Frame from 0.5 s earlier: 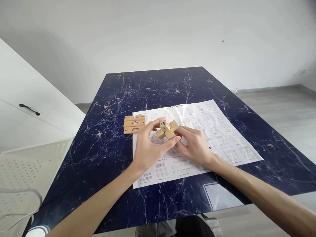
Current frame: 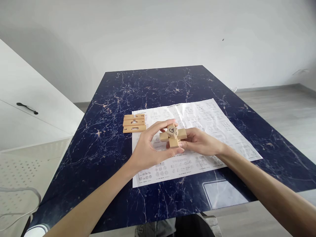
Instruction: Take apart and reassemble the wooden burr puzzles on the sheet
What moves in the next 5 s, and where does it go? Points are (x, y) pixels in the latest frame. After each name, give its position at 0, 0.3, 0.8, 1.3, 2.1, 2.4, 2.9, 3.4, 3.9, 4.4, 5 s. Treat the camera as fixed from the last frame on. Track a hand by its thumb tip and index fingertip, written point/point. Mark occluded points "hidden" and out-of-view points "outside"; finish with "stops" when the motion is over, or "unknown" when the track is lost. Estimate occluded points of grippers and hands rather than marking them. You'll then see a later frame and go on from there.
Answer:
pale wooden block with slot, marked 3: (173, 135) (169, 132) (176, 138) (175, 135) (178, 138) (177, 137) (176, 135) (168, 127) (170, 129) stops
pale notched wooden block with round mark: (172, 132) (169, 131) (177, 143) (177, 142) (179, 147) (178, 146) (177, 144) (169, 135) (168, 137) stops
pale C-shaped wooden block: (173, 139) (170, 135) (174, 134) (173, 132) (176, 135) (175, 134) (174, 131) (173, 130) (171, 134) stops
left hand: (183, 151)/(178, 122) (180, 145)/(173, 120) (181, 151)/(184, 126) (182, 147)/(181, 124) (179, 146)/(184, 125) (181, 146)/(182, 125) (182, 147)/(181, 122) (169, 132)/(171, 115) (168, 127)/(176, 125) (166, 128)/(171, 129) (166, 128)/(169, 135)
right hand: (175, 145)/(173, 150) (171, 140)/(169, 141) (177, 139)/(176, 145) (177, 136)/(179, 143) (181, 135)/(178, 142) (181, 134)/(183, 145) (179, 135)/(180, 143) (174, 136)/(174, 130) (172, 140)/(173, 136) (169, 141)/(175, 141) (171, 142)/(176, 142)

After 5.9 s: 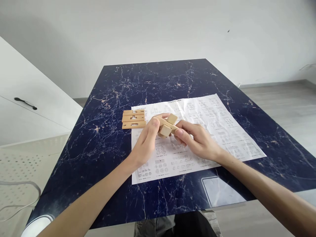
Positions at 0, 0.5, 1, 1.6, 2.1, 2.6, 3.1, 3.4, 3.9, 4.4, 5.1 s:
pale wooden block with slot, marked 3: (169, 124) (171, 122) (170, 124) (170, 123) (169, 122) (163, 116) (169, 128) (169, 128) (170, 127) (168, 118) (170, 119)
pale C-shaped wooden block: (169, 125) (167, 123) (167, 124) (167, 124) (167, 125) (183, 107) (172, 126) (172, 126) (170, 128) (168, 120) (169, 120)
left hand: (157, 119)/(172, 123) (174, 130)/(174, 129) (175, 130)/(174, 130) (173, 129)/(172, 118) (170, 128)/(172, 129) (165, 121)/(166, 118) (179, 140)/(168, 118) (180, 141)/(169, 119) (179, 140)/(172, 113) (170, 125)/(171, 126) (170, 127)/(171, 133)
right hand: (174, 131)/(178, 141) (175, 130)/(174, 137) (175, 132)/(175, 139) (176, 132)/(175, 140) (175, 133)/(175, 141) (190, 111)/(188, 125) (172, 128)/(184, 135) (182, 115)/(186, 130) (179, 121)/(177, 128) (174, 128)/(172, 131) (173, 126)/(176, 138)

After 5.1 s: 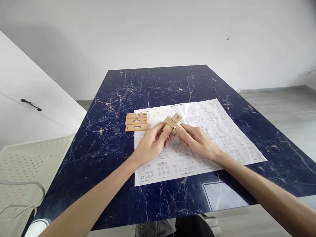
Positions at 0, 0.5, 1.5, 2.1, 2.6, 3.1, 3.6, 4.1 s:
pale wooden block with slot, marked 3: (173, 122) (172, 124) (172, 126) (172, 128) (159, 126) (164, 131) stops
pale C-shaped wooden block: (172, 123) (172, 125) (172, 127) (185, 113) (185, 118) (178, 125) (175, 126) (171, 125)
left hand: (173, 130)/(174, 135) (172, 133)/(170, 134) (166, 132)/(165, 134) (169, 133)/(166, 131) (161, 127)/(158, 130) (168, 136)/(164, 135) (162, 131)/(164, 125) (160, 133)/(165, 123)
right hand: (176, 129)/(178, 141) (174, 130)/(185, 146) (174, 132)/(188, 156) (183, 119)/(185, 139) (182, 124)/(187, 132) (181, 129)/(177, 124) (179, 131)/(173, 123) (174, 135)/(168, 126)

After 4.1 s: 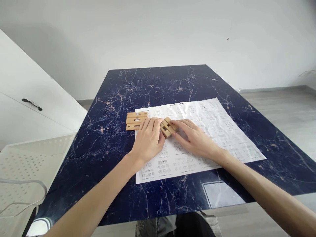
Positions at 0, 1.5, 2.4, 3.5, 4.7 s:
pale wooden block with slot, marked 3: (165, 130) hidden (134, 147) (137, 141) (137, 141)
pale notched wooden block with round mark: (168, 127) hidden (134, 141) (137, 135) (137, 135)
pale C-shaped wooden block: (171, 124) hidden hidden (137, 131) (137, 131)
left hand: (160, 132)/(165, 122) (161, 135)/(167, 130) (159, 133)/(168, 132) (161, 153)/(160, 159) (171, 149)/(168, 156)
right hand: (174, 134)/(168, 125) (181, 128)/(178, 124) (180, 130)/(176, 128) (178, 134)/(174, 136) (176, 137)/(172, 139)

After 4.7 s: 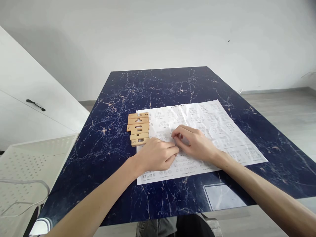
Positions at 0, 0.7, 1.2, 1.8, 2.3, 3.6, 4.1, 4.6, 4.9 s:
brown wooden slat with oval slot, marked 2: (138, 128) (138, 128) (138, 128) (138, 128) (138, 128) (160, 123) (190, 134) (182, 136) (182, 137)
brown wooden slat with cross-shaped slot: (138, 120) (138, 120) (138, 120) (138, 120) (134, 121) (157, 118) (184, 127) (178, 131) (178, 132)
brown notched wooden slat, marked 3: (138, 116) (138, 116) (138, 116) (138, 116) (134, 116) (156, 112) (182, 121) (180, 123) (179, 123)
left hand: (172, 150)/(170, 157) (171, 151)/(169, 158) (170, 151)/(167, 158) (163, 142)/(164, 150) (131, 118)/(132, 114) (157, 124)/(152, 119) (184, 133)/(181, 124) (186, 136)/(186, 123) (183, 137)/(184, 123)
right hand: (177, 138)/(174, 140) (177, 138)/(173, 141) (176, 138)/(172, 141) (174, 139)/(169, 141) (173, 139)/(168, 141) (176, 127)/(173, 127) (191, 114)/(188, 114) (181, 123)/(178, 123) (181, 122)/(179, 122)

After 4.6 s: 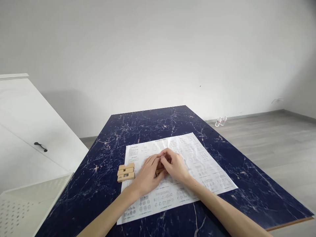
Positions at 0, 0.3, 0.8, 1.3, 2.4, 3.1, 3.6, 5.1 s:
brown wooden slat with oval slot, marked 2: (161, 170) (162, 171) (164, 172) (165, 173) (164, 175) (164, 177) (163, 172) (171, 147)
brown notched wooden slat, marked 3: (163, 157) (162, 158) (160, 159) (159, 159) (154, 162) (154, 163) (154, 161) (151, 154)
left hand: (166, 170)/(167, 158) (164, 171)/(165, 158) (162, 171)/(161, 157) (157, 166)/(161, 158) (154, 167)/(160, 159) (156, 165)/(160, 161) (154, 164)/(159, 161) (148, 158)/(149, 155)
right hand: (162, 158)/(160, 158) (162, 158)/(161, 158) (163, 153)/(164, 155) (166, 149)/(167, 151) (158, 178)/(158, 174) (158, 181)/(160, 176) (155, 176)/(162, 176) (171, 142)/(167, 145)

